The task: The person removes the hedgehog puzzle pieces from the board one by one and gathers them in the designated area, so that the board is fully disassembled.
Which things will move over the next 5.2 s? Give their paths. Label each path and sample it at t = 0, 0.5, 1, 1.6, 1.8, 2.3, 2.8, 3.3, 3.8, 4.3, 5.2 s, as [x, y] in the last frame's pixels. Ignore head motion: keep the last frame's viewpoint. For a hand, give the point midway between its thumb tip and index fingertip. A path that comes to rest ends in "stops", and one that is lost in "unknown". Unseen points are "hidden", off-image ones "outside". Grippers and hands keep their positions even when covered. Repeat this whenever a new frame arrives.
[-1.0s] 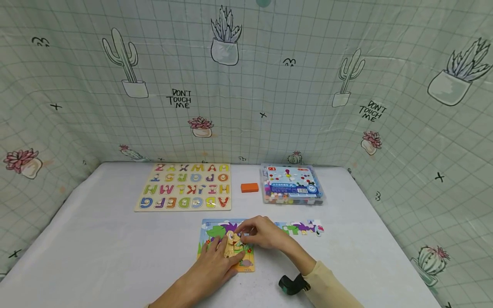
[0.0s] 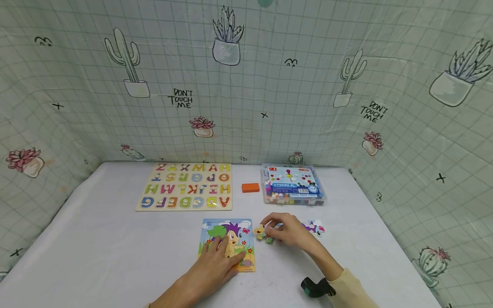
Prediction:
puzzle piece with hedgehog snout and flower: [263, 234] [288, 237] [311, 243] [321, 243] stops
left hand: [245, 260] [245, 260] [245, 260] [245, 260] [245, 260] [245, 261] [245, 261] [244, 260] [241, 265] [240, 273] [243, 274]
right hand: [265, 227] [289, 230] [310, 234] [320, 235] [319, 235] [320, 235] [320, 236] [310, 229] [273, 227] [241, 235] [231, 233]

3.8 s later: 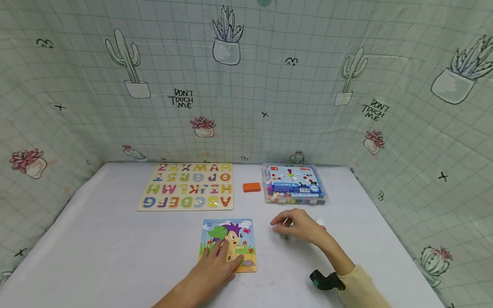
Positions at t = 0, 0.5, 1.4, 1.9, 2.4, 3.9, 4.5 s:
left hand: [243, 265] [241, 272] [244, 273] [244, 274] [245, 275] [240, 268] [240, 268]
right hand: [274, 227] [242, 234] [233, 233] [232, 232] [231, 233] [230, 231] [232, 229]

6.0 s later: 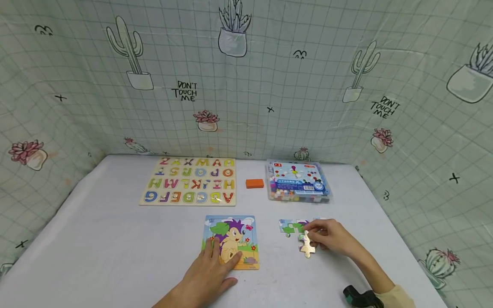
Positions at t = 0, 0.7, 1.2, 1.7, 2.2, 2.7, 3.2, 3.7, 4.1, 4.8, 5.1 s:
puzzle piece with purple spines and flowers: [212, 240] [212, 240] [212, 240] [212, 240] [212, 240] [212, 240] [212, 242] [213, 241] [214, 241] [217, 238] [230, 234]
right hand: [306, 231] [309, 229] [310, 227] [308, 226] [282, 224] [241, 229] [220, 235] [219, 234] [219, 233] [221, 228] [232, 224]

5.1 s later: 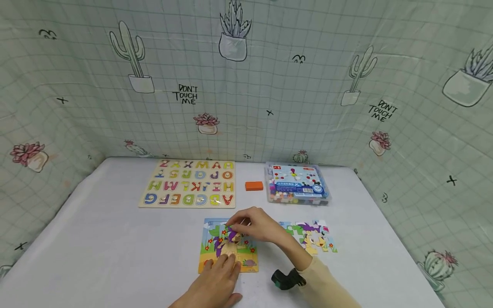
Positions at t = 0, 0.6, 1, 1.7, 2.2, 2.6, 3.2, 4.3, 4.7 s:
puzzle piece with purple spines and flowers: [230, 235] [266, 236] [281, 242] [292, 246] [292, 246] [291, 247] [293, 243] stops
left hand: [243, 280] [244, 282] [244, 281] [245, 281] [245, 281] [244, 279] [237, 274] [233, 271] [233, 276]
right hand: [232, 226] [267, 226] [283, 233] [293, 237] [294, 234] [282, 237] [249, 247] [248, 245] [247, 244]

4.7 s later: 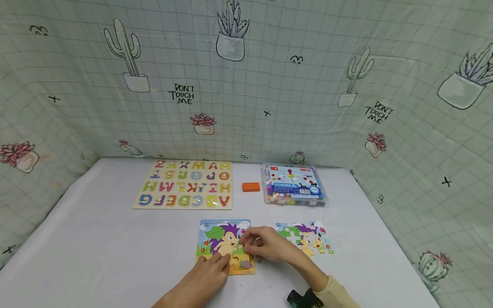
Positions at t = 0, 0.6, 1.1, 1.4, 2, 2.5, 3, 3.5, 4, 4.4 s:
corner puzzle piece with gray rock: [244, 261] [245, 255] [262, 255] [282, 255] [323, 259] [332, 262] stops
right hand: [244, 245] [248, 241] [266, 242] [285, 243] [324, 247] [333, 250] [332, 248] [305, 243] [264, 245] [243, 249]

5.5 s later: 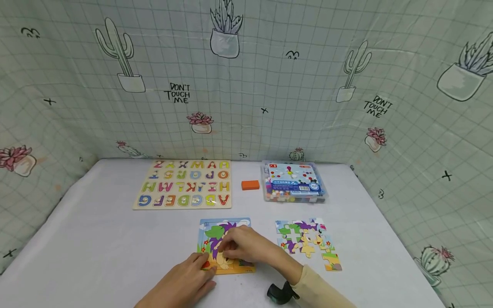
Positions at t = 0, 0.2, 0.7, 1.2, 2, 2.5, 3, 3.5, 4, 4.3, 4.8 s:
puzzle piece with hedgehog belly and feet: [225, 264] [225, 263] [225, 261] [226, 260] [244, 256] [274, 256] [304, 265] [314, 266] stops
right hand: [223, 252] [223, 251] [223, 250] [225, 249] [242, 245] [272, 245] [299, 252] [308, 253] [308, 252] [309, 250] [307, 247]

